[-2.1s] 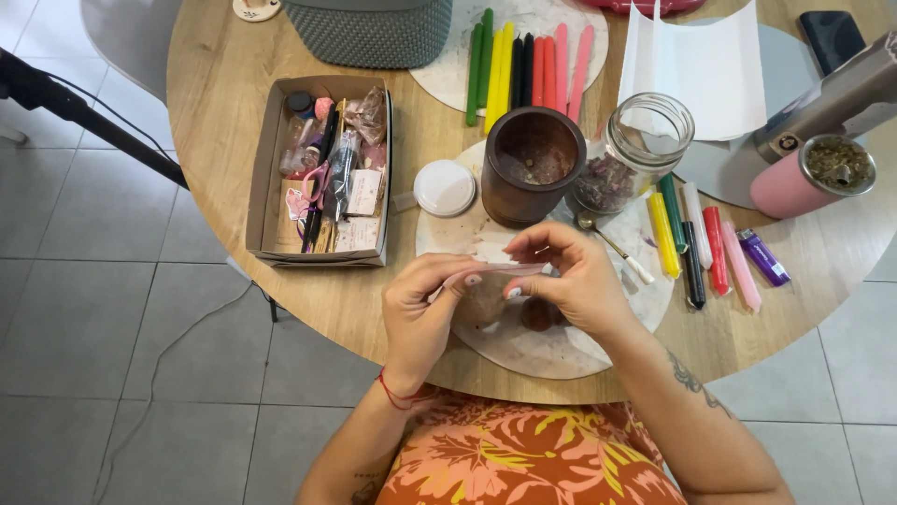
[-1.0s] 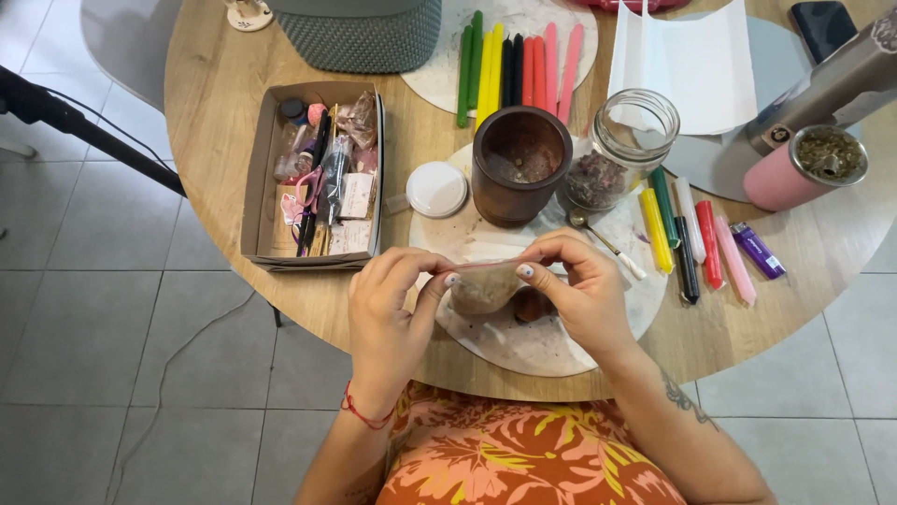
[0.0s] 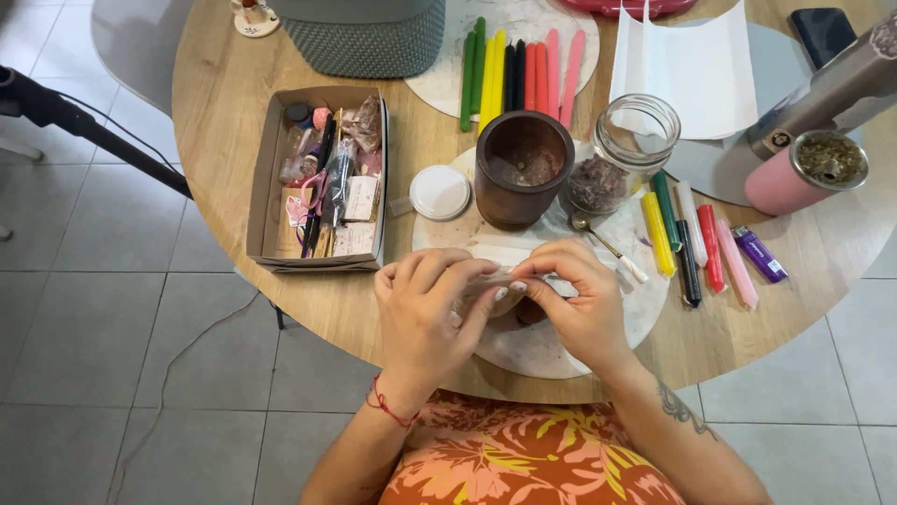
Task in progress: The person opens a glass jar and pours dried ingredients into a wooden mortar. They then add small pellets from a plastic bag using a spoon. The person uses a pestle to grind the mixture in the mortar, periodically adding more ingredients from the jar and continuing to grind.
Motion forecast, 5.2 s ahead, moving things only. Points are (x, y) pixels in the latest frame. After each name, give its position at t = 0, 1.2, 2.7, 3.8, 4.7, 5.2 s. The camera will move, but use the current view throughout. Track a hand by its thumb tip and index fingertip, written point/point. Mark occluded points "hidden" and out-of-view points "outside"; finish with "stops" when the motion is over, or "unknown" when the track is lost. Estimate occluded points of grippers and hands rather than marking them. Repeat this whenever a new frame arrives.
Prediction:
clear zip bag of pellets: (499, 297) (487, 270) (234, 170) (269, 184) (241, 180) (288, 200)
small clear tube with purple contents: (300, 153) (300, 153) (300, 153) hidden hidden (315, 53)
left hand: (491, 284)/(491, 271) (497, 302)/(479, 249) (264, 171)/(197, 161) (253, 186)/(196, 146) (215, 190)/(160, 167) (263, 202)/(238, 159)
right hand: (513, 275)/(517, 273) (538, 254)/(545, 245) (484, 336)/(473, 324) (395, 210)/(393, 203) (318, 137)/(314, 143) (348, 72)/(340, 70)

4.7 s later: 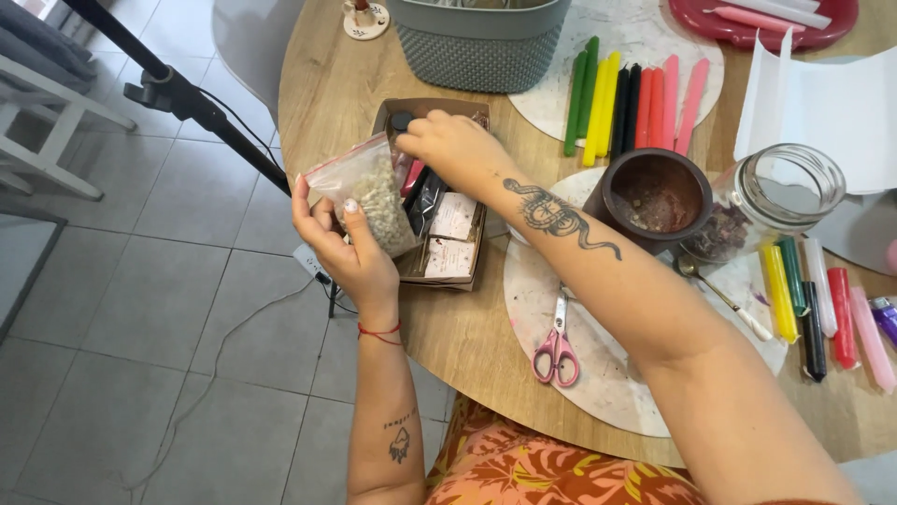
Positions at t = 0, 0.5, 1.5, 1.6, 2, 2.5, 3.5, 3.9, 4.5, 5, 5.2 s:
clear zip bag of pellets: (364, 196) (399, 216) (348, 187) (340, 176) (327, 162) (358, 169) stops
small clear tube with purple contents: hidden (464, 80) outside outside outside hidden hidden hidden hidden hidden hidden
dark wooden mortar: (649, 201) (649, 201) (649, 201) (649, 201) (649, 201) (649, 201) (619, 309) (605, 380) (581, 309) (642, 346) (677, 338)
wooden pestle: (691, 369) (691, 369) (691, 369) (691, 369) (691, 369) (691, 369) (833, 342) (663, 304) (651, 280) (688, 218) (816, 227)
small silver spoon: (671, 334) (671, 334) (671, 334) (671, 334) (671, 334) (671, 334) (671, 334) (670, 297) (668, 242) (696, 229) (709, 224)
bunch of white candles: (683, 316) (683, 316) (683, 316) (683, 316) (683, 316) (683, 316) (683, 316) (683, 316) (664, 315) (657, 257) (666, 252)
left hand: (341, 205)/(295, 178) (377, 218)/(360, 173) (314, 178)/(317, 174) (307, 168)/(310, 161) (293, 130)/(289, 122) (545, 201)/(529, 146) (672, 391)/(623, 251) (659, 464)/(598, 323) (632, 385)/(571, 259) (684, 420)/(641, 291) (697, 409)/(673, 278)
right hand: (426, 152)/(421, 158) (489, 99)/(474, 94) outside/(884, 192) outside (867, 257)/(884, 235) (808, 227)/(826, 195) (803, 359)/(810, 359) (663, 343)/(691, 342) (643, 326)/(673, 291) (675, 252)/(702, 248) (815, 272)/(812, 262)

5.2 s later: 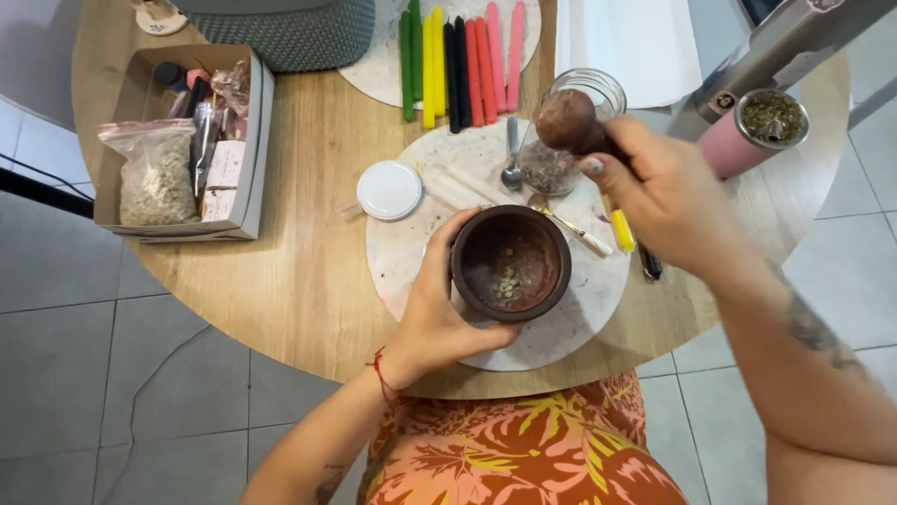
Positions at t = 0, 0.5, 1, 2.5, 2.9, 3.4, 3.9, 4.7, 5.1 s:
dark wooden mortar: (509, 265) (517, 275) (499, 253) (497, 258) (510, 253) (485, 265) (491, 260) (503, 270) (492, 257)
wooden pestle: (586, 132) (533, 279) (511, 259) hidden (529, 220) hidden hidden (510, 287) hidden
left hand: (516, 324)/(469, 208) (536, 333)/(486, 223) (521, 304)/(462, 197) (527, 311)/(473, 202) (528, 317)/(462, 194) (514, 310)/(464, 204) (522, 306)/(464, 196) (519, 324)/(479, 209) (517, 317)/(465, 199)
right hand: (578, 172)/(583, 165) (555, 292)/(572, 276) (534, 257)/(542, 246) (520, 260)/(515, 255) (556, 224)/(549, 211) (483, 245)/(494, 248) (472, 238)/(489, 231) (511, 255)/(548, 265) (482, 244)/(497, 252)

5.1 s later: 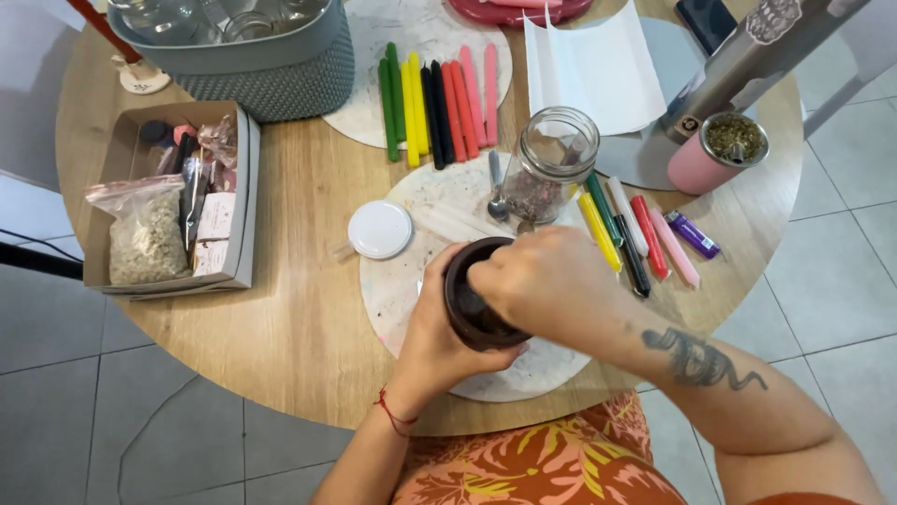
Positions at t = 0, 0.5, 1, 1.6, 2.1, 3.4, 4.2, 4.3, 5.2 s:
dark wooden mortar: (491, 293) (493, 293) (487, 295) (495, 296) (509, 312) (495, 302) (494, 314) (495, 318) (502, 319)
wooden pestle: hidden hidden hidden (496, 300) (533, 282) hidden hidden hidden (499, 314)
left hand: (522, 353)/(460, 241) (521, 352)/(462, 241) (519, 356)/(462, 243) (524, 355)/(462, 243) (531, 366)/(468, 261) (525, 357)/(461, 251) (531, 368)/(458, 276) stops
right hand: (481, 284)/(496, 291) (478, 285)/(483, 288) (456, 277)/(459, 280) (474, 259)/(484, 263) (550, 237)/(585, 285) (480, 255)/(494, 267) (471, 285)/(495, 310) (474, 280)/(493, 302) (485, 264)/(499, 286)

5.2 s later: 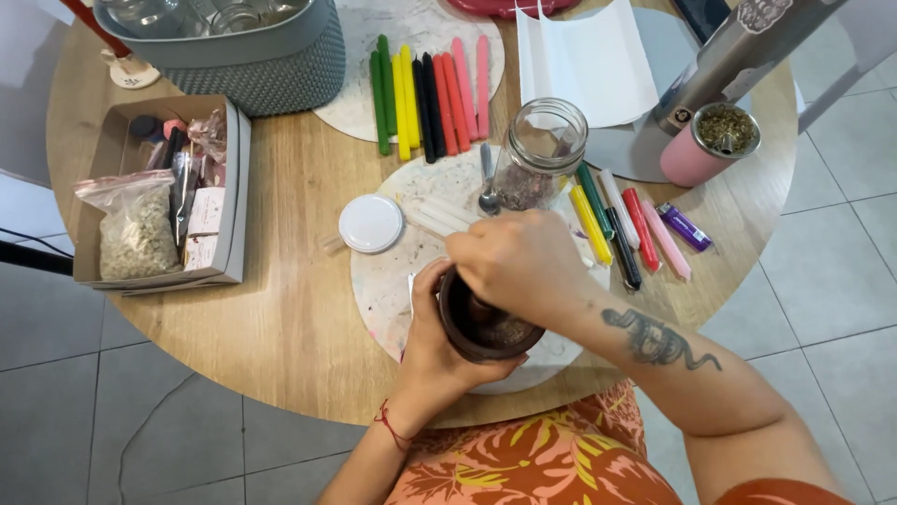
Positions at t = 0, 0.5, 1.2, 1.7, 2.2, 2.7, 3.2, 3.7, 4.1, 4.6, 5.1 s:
dark wooden mortar: (489, 310) (488, 311) (473, 323) (475, 323) (506, 327) (490, 306) (492, 304) (484, 308) (485, 302) (488, 313) (489, 314)
wooden pestle: (485, 304) (483, 302) hidden hidden (522, 306) (497, 301) (499, 298) hidden hidden hidden hidden
left hand: (515, 362)/(447, 262) (517, 359)/(445, 261) (519, 359)/(441, 265) (514, 363)/(441, 266) (523, 380)/(472, 276) (516, 363)/(459, 262) (513, 363)/(455, 261) (518, 361)/(450, 256) (517, 358)/(452, 259) (519, 358)/(452, 260) (517, 364)/(458, 275)
right hand: (471, 255)/(485, 277) (467, 260)/(482, 275) (446, 274)/(444, 279) (453, 270)/(450, 285) (554, 252)/(597, 309) (523, 257)/(554, 309) (486, 252)/(518, 282) (460, 259)/(485, 290) (454, 277)/(479, 297) (434, 267)/(455, 281) (430, 268)/(465, 288)

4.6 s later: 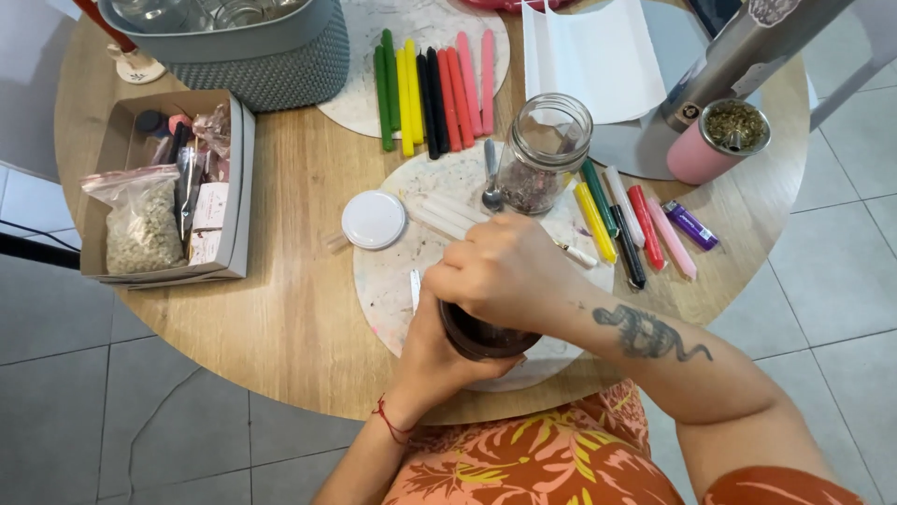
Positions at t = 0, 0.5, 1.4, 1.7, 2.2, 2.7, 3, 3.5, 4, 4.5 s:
dark wooden mortar: (489, 309) (491, 309) (503, 299) (503, 299) (503, 299) (503, 299) (503, 299) (407, 272) (484, 288) (505, 297)
wooden pestle: hidden hidden (601, 321) (644, 368) (632, 339) (701, 212) (617, 234) (605, 237) stops
gold spoon with white handle: (559, 244) (559, 244) (559, 244) (559, 244) (559, 244) (559, 244) (559, 244) (557, 239) (611, 225) (536, 322)
left hand: (520, 354)/(455, 254) (518, 360)/(461, 270) (527, 298)/(499, 254) (543, 316)/(486, 307) (535, 314)/(496, 306) (493, 285)/(502, 277) (525, 341)/(482, 258) (466, 327)/(367, 236) (506, 339)/(435, 249) (519, 338)/(473, 253)
right hand: (435, 262)/(457, 277) (431, 263)/(466, 283) (600, 248)/(626, 300) (615, 260)/(632, 323) (615, 251)/(629, 310) (686, 221)/(702, 217) (614, 262)/(595, 245) (575, 254)/(582, 250) (619, 246)/(624, 241) (561, 336)/(530, 310)

